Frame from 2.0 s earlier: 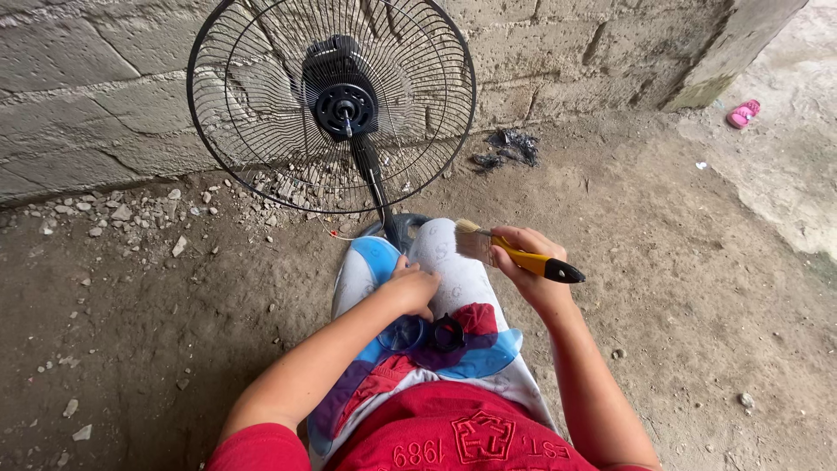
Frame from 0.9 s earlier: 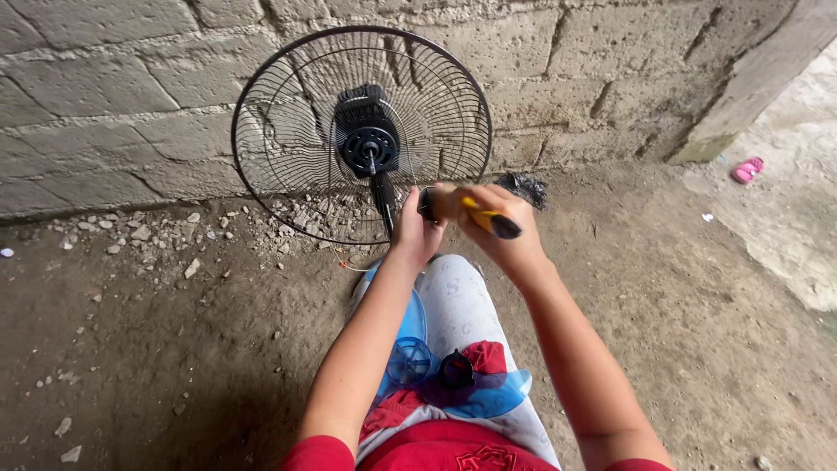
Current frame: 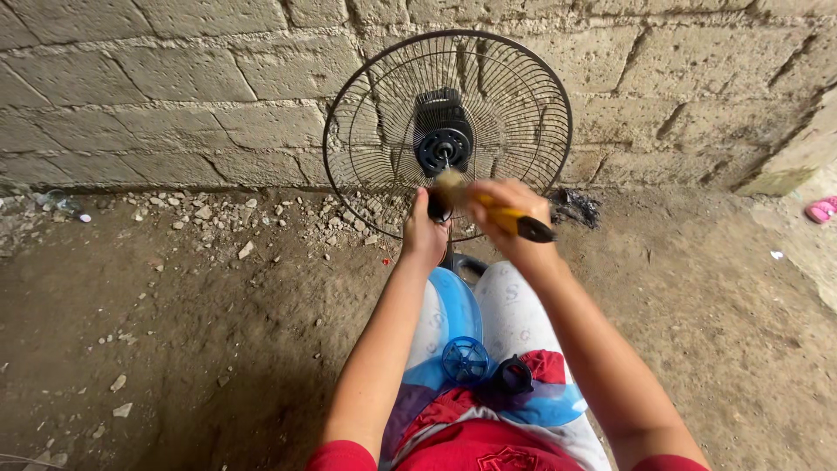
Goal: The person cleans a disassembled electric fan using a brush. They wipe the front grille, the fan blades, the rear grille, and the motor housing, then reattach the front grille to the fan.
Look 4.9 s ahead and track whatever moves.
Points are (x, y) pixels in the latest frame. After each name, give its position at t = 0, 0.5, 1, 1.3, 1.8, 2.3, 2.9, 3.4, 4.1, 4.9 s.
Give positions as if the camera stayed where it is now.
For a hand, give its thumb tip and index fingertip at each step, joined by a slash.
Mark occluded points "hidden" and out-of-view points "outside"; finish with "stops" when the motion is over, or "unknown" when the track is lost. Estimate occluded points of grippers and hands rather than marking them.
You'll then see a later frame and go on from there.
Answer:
yellow and black paintbrush: (494, 212) (501, 208) (510, 243) (541, 247) (584, 306) (540, 379) (541, 361) (499, 384) (485, 273) (529, 262)
small black fan cap: (438, 205) (434, 214) (448, 220) (466, 230) (523, 356) hidden hidden hidden hidden hidden
black plastic locking ring: (511, 377) (511, 377) (511, 377) (511, 377) (511, 377) (519, 379) (526, 381) (483, 407) (488, 412) (488, 412)
blue three-blade fan propeller: (464, 360) (464, 360) (464, 360) (464, 360) (464, 360) (476, 377) (452, 377) (282, 270) (426, 214) (423, 224)
left hand: (417, 188)/(438, 188) (412, 197)/(435, 198) (424, 209)/(449, 208) (452, 214)/(473, 218) (533, 363)/(536, 338) (465, 413)/(486, 347) (434, 407)/(452, 345) (299, 304)/(268, 215) (383, 208)/(420, 185) (388, 217)/(430, 197)
right hand: (467, 207)/(466, 186) (483, 211)/(484, 192) (492, 235)/(492, 216) (523, 239)/(528, 220) (560, 290)/(552, 279) (513, 416)/(501, 351) (531, 377)/(526, 361) (493, 406)/(477, 373) (483, 265)/(478, 247) (526, 260)/(524, 252)

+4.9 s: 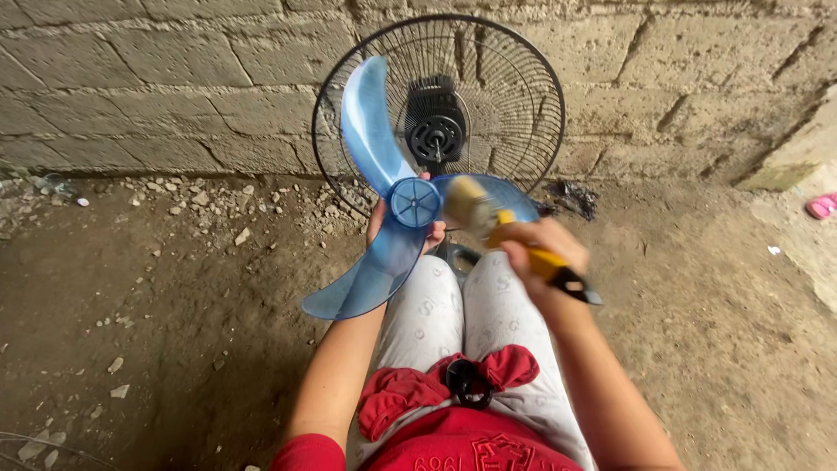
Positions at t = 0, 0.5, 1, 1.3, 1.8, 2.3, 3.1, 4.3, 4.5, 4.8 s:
yellow and black paintbrush: (517, 241) (481, 222) (547, 98) (567, 207) (539, 219) (527, 181) (496, 294) (484, 85) (378, 161) (414, 98)
blue three-blade fan propeller: (415, 203) (439, 228) (435, 244) (441, 179) (471, 194) (456, 197) (410, 211) (476, 324) stops
left hand: (380, 197)/(424, 178) (410, 215)/(460, 207) (406, 223)/(461, 222) (451, 198)/(432, 143) (438, 198)/(450, 176) (434, 182)/(446, 175) (432, 204)/(419, 183) (345, 62)/(334, 39) (348, 59)/(340, 53) (344, 71)/(339, 69)
right hand: (514, 239)/(512, 231) (485, 222)/(481, 214) (530, 113)/(535, 113) (544, 196)/(544, 177) (528, 186)/(523, 190) (511, 183)/(518, 179) (469, 298)/(476, 296) (450, 104)/(453, 82) (372, 184)/(368, 188) (416, 123)/(409, 108)

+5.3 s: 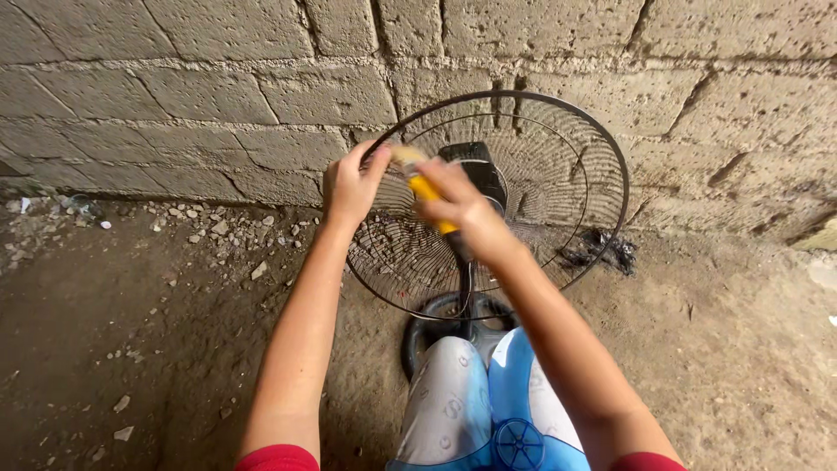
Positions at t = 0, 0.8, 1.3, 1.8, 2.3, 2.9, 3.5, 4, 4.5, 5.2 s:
yellow and black paintbrush: (429, 196) (486, 194) (584, 225) (521, 252) (497, 276) (589, 258) (567, 309) (570, 291) (473, 280) (497, 278)
left hand: (381, 151)/(381, 141) (386, 155)/(386, 146) (376, 160)/(380, 152) (379, 165)/(384, 158) (380, 166)/(384, 157) (377, 165)/(381, 157) (377, 156)/(382, 148) (376, 160)/(381, 152) (376, 158)/(380, 153) (370, 175)/(381, 163)
right hand: (429, 216)/(419, 197) (499, 210)/(493, 187) (574, 231)/(586, 204) (535, 260)/(510, 268) (494, 292)/(484, 282) (574, 268)/(572, 254) (570, 306)/(556, 287) (568, 290)/(558, 264) (468, 290)/(466, 282) (494, 280)/(494, 283)

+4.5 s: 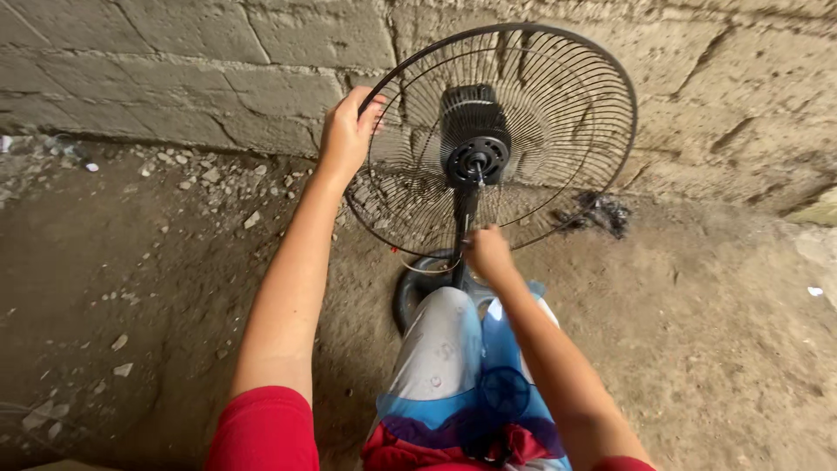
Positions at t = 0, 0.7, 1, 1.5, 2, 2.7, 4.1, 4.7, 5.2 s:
yellow and black paintbrush: (469, 241) (494, 239) (519, 219) (486, 134) (564, 217) (474, 113) (501, 190) (524, 160) (507, 59)
black wire fan grille: (487, 144) (488, 150) (490, 146) (482, 157) (488, 154) (485, 156) (475, 161) (477, 154) (476, 257)
left hand: (377, 106)/(382, 101) (370, 125)/(382, 113) (368, 127)/(375, 108) (370, 126)/(378, 112) (369, 126)/(376, 109) (365, 129)/(373, 117) (361, 134)/(367, 119) (392, 84)/(394, 64) (426, 229)/(434, 223)
right hand: (464, 250)/(462, 243) (491, 241)/(490, 244) (516, 237)/(515, 224) (477, 154)/(472, 141) (551, 231)/(550, 222) (467, 131)/(463, 119) (513, 202)/(486, 195) (527, 179)/(515, 176) (511, 42)/(505, 47)

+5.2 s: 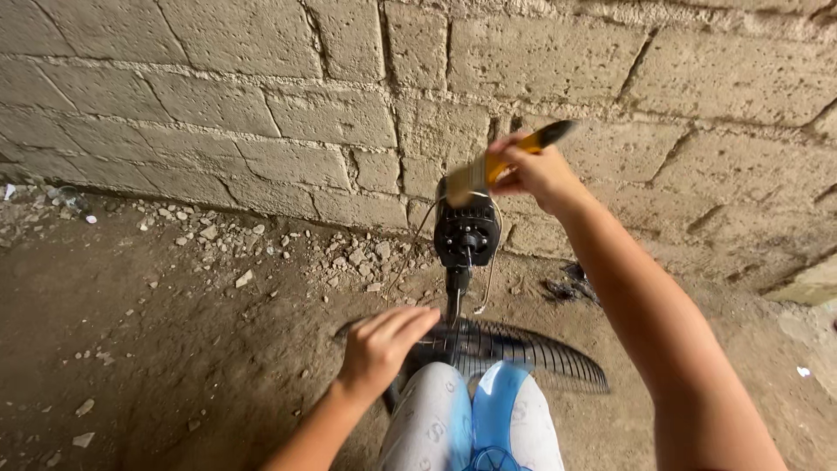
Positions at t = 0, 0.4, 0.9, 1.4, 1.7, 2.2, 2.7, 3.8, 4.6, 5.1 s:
yellow and black paintbrush: (504, 160) (499, 145) (494, 148) (517, 154) (487, 142) (470, 146) (442, 151) (507, 242) (519, 305) (490, 307)
black wire fan grille: (473, 348) (456, 349) (461, 351) (459, 351) (464, 351) (463, 349) (458, 347) (460, 355) (461, 371) (466, 370)
left hand: (424, 317)/(432, 312) (404, 335)/(404, 316) (410, 340)/(402, 320) (406, 341)/(398, 322) (406, 341)/(398, 325) (407, 342)/(399, 328) (408, 341)/(400, 327) (409, 346)/(400, 336) (413, 357)/(403, 346) (414, 361)/(404, 349)
right hand: (507, 147)/(501, 149) (484, 138)/(487, 146) (490, 136)/(494, 145) (517, 141)/(514, 145) (481, 150)/(476, 149) (462, 142)/(459, 146) (436, 153)/(446, 158) (507, 259)/(492, 253) (519, 314)/(506, 308) (492, 315)/(476, 309)

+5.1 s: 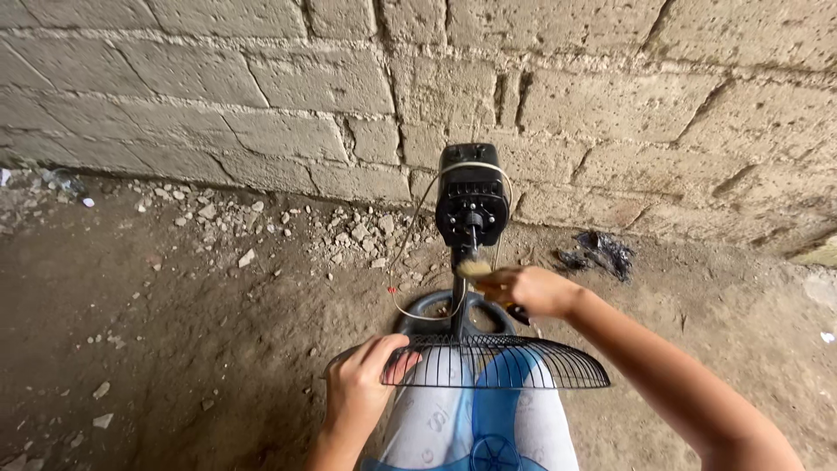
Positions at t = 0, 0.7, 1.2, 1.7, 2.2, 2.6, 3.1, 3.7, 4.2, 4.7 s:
yellow and black paintbrush: (494, 288) (504, 287) (593, 186) (549, 164) (578, 108) (467, 105) (482, 54) (431, 186) (412, 234) (404, 224)
black wire fan grille: (468, 361) (469, 362) (473, 358) (474, 356) (467, 359) (461, 357) (452, 355) stops
right hand: (497, 296)/(479, 291) (507, 302)/(492, 298) (597, 194)/(586, 196) (571, 154)/(569, 163) (570, 95)/(566, 103) (462, 91)/(469, 93) (485, 76)/(498, 88) (415, 195)/(416, 188) (408, 252)/(398, 234) (394, 243)/(389, 227)

